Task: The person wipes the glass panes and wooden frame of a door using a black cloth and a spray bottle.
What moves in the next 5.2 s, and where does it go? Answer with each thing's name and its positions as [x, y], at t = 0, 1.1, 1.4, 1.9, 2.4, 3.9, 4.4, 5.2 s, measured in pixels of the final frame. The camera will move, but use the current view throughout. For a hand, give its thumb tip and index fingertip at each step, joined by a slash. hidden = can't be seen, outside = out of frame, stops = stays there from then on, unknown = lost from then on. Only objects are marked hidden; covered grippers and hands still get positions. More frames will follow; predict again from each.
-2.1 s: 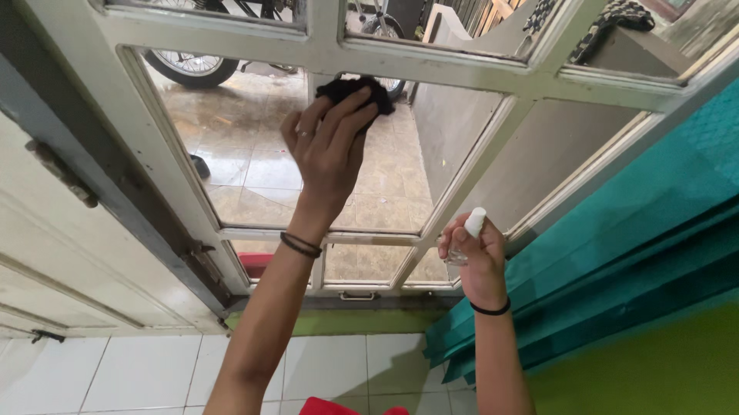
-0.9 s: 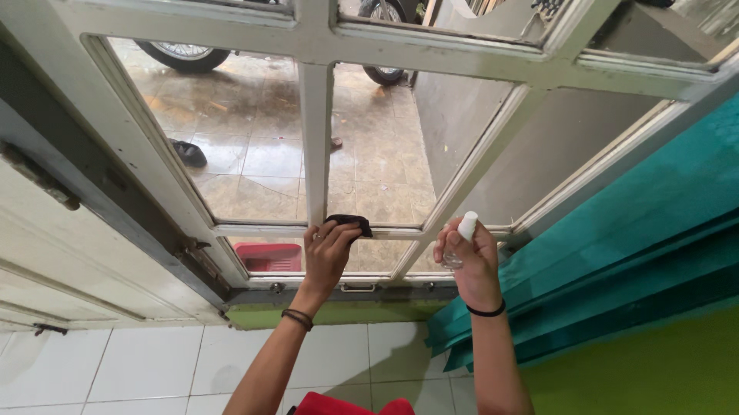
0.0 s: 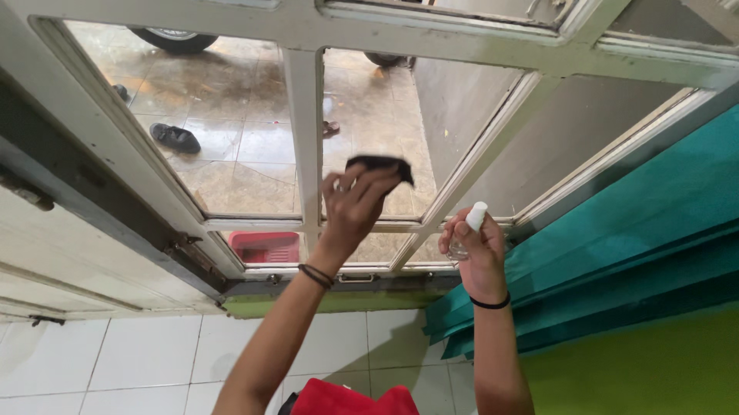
black cloth: [380, 169] [408, 91] [426, 99] [388, 221] [392, 212] [400, 221] [346, 225] [370, 266]
small clear spray bottle with white top: [468, 232] [470, 235] [469, 234] [474, 246] [483, 248] [479, 262] [457, 243] [402, 263]
left hand: [387, 183]/[394, 181] [417, 116]/[428, 108] [434, 121]/[445, 112] [386, 234]/[399, 228] [390, 227]/[401, 219] [398, 236]/[410, 230] [357, 233]/[351, 222] [371, 267]/[369, 254]
right hand: [463, 225]/[458, 226] [465, 229]/[460, 230] [465, 228]/[459, 229] [472, 237]/[466, 239] [480, 242]/[472, 241] [475, 258]/[469, 257] [479, 234]/[449, 235] [380, 264]/[383, 257]

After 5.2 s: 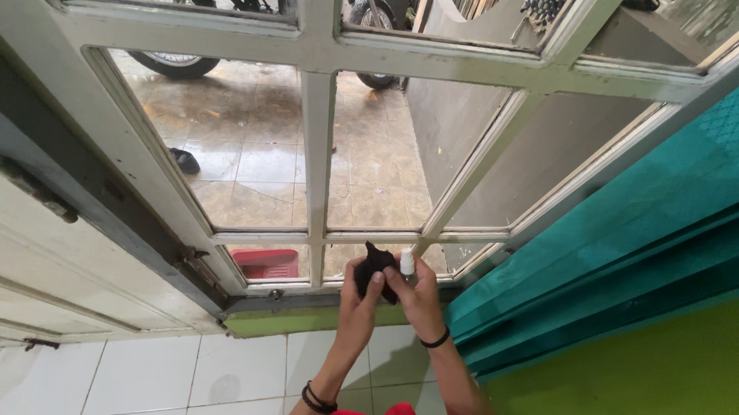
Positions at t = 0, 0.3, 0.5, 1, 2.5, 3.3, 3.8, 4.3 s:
black cloth: [376, 273] [354, 268] [347, 268] [347, 276] [350, 279] [348, 279] [355, 281] [345, 233]
small clear spray bottle with white top: [408, 270] [429, 249] [456, 237] [449, 271] [485, 285] [432, 299] [443, 305] [428, 302]
left hand: [379, 273]/[376, 261] [353, 265]/[352, 254] [347, 264]/[344, 254] [347, 272]/[344, 261] [353, 276]/[349, 267] [350, 275]/[345, 267] [359, 278]/[354, 270] [354, 235]/[341, 224]
right hand: [386, 271]/[389, 264] [435, 239]/[420, 238] [457, 230]/[445, 229] [459, 263]/[443, 275] [506, 282]/[481, 282] [436, 293]/[427, 306] [451, 295]/[436, 306] [437, 295]/[421, 297]

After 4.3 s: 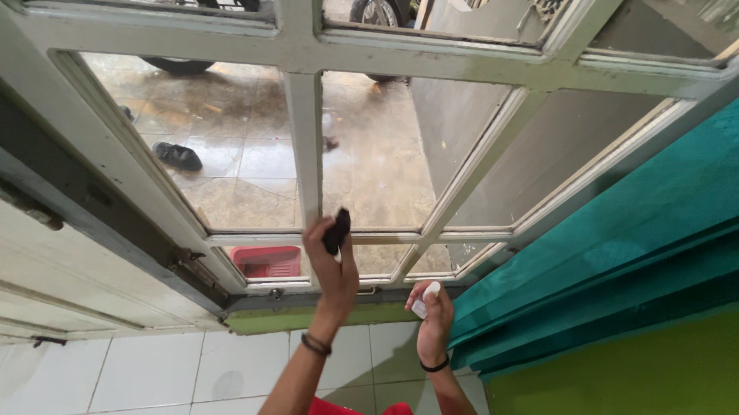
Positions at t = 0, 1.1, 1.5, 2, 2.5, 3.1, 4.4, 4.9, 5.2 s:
black cloth: [337, 232] [381, 165] [357, 154] [398, 164] [431, 169] [463, 152] [423, 114] [363, 115] [365, 153]
small clear spray bottle with white top: [425, 301] [431, 300] [443, 296] [435, 292] [437, 286] [453, 283] [452, 287] [448, 286] [442, 288]
left hand: [347, 234]/[333, 222] [369, 185]/[386, 161] [347, 164]/[360, 143] [385, 171]/[406, 152] [415, 177]/[439, 155] [447, 167]/[468, 144] [407, 129]/[429, 108] [351, 137]/[369, 111] [353, 159]/[372, 136]
right hand: [433, 294]/[417, 296] [436, 292]/[424, 294] [448, 287]/[434, 289] [441, 283]/[427, 285] [443, 278]/[430, 280] [458, 276]/[445, 276] [457, 278]/[445, 278] [453, 277]/[441, 279] [448, 278]/[435, 281]

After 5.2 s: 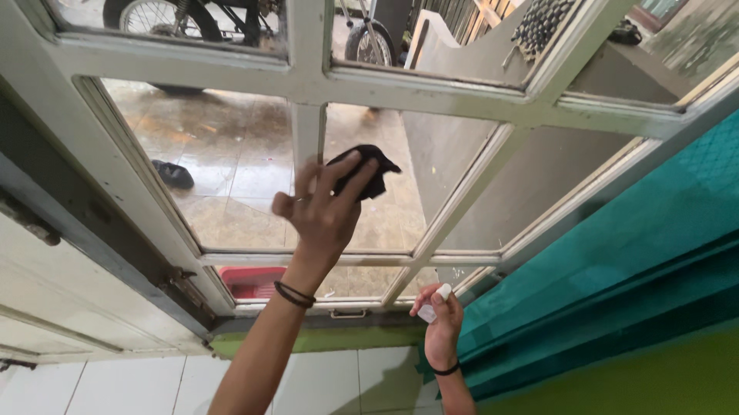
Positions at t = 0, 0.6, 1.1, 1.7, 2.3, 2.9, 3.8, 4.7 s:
black cloth: [361, 172] [388, 134] [476, 146] [449, 191] [435, 195] [455, 164] [449, 197] [419, 186]
small clear spray bottle with white top: [433, 304] [437, 300] [470, 286] [464, 293] [454, 289] [458, 286] [457, 291] [447, 291]
left hand: [350, 178]/[369, 156] [377, 147]/[390, 117] [472, 155]/[486, 128] [442, 199]/[456, 180] [428, 204]/[442, 184] [442, 175]/[458, 155] [444, 208]/[455, 190] [402, 197]/[423, 182]
right hand: [439, 294]/[426, 298] [442, 291]/[430, 293] [478, 280]/[465, 279] [470, 285]/[458, 285] [460, 281]/[447, 282] [466, 279]/[453, 280] [462, 281]/[450, 283] [452, 282]/[441, 285]

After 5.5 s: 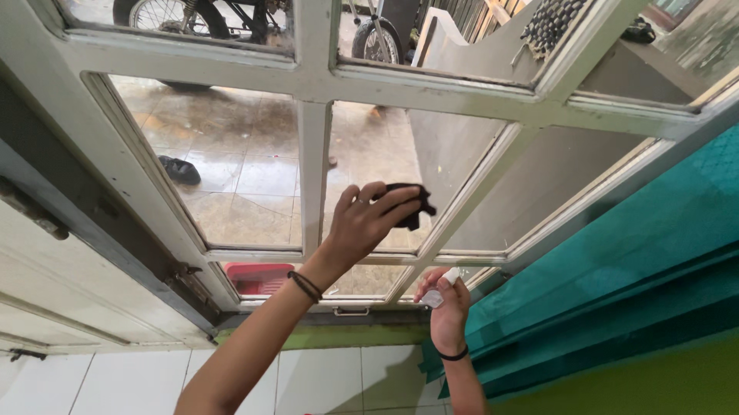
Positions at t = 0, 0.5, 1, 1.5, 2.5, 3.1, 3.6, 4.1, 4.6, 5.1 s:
black cloth: [404, 205] [429, 148] [427, 161] [396, 207] [356, 200] [359, 188] [364, 153] [369, 207] [363, 164] [347, 220]
left hand: [402, 212]/[415, 198] [420, 158]/[433, 141] [416, 175]/[432, 157] [387, 217]/[403, 203] [346, 205]/[363, 187] [344, 188]/[353, 169] [340, 153]/[356, 133] [358, 213]/[375, 194] [345, 172]/[360, 152] [337, 219]/[347, 206]

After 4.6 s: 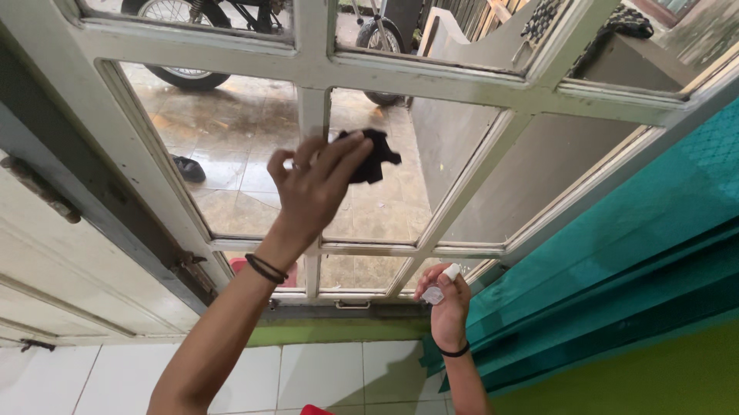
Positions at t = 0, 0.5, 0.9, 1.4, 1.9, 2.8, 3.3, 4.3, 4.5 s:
black cloth: [366, 156] [350, 211] [347, 219] [368, 121] [462, 141] [478, 151] [438, 210] [425, 198] [433, 155]
small clear spray bottle with white top: [440, 286] [435, 290] [436, 291] [437, 290] [441, 295] [453, 298] stops
left hand: [349, 164]/[364, 144] [340, 211]/[350, 198] [338, 224]/[345, 206] [358, 122]/[359, 103] [445, 144]/[462, 123] [483, 169]/[483, 136] [427, 221]/[442, 197] [408, 204]/[429, 185] [416, 165]/[436, 139]
right hand: [444, 276]/[433, 279] [439, 281]/[428, 285] [440, 282]/[429, 286] [441, 279]/[428, 282] [444, 284]/[433, 287] [457, 287]/[444, 292] [457, 292]/[445, 295] stops

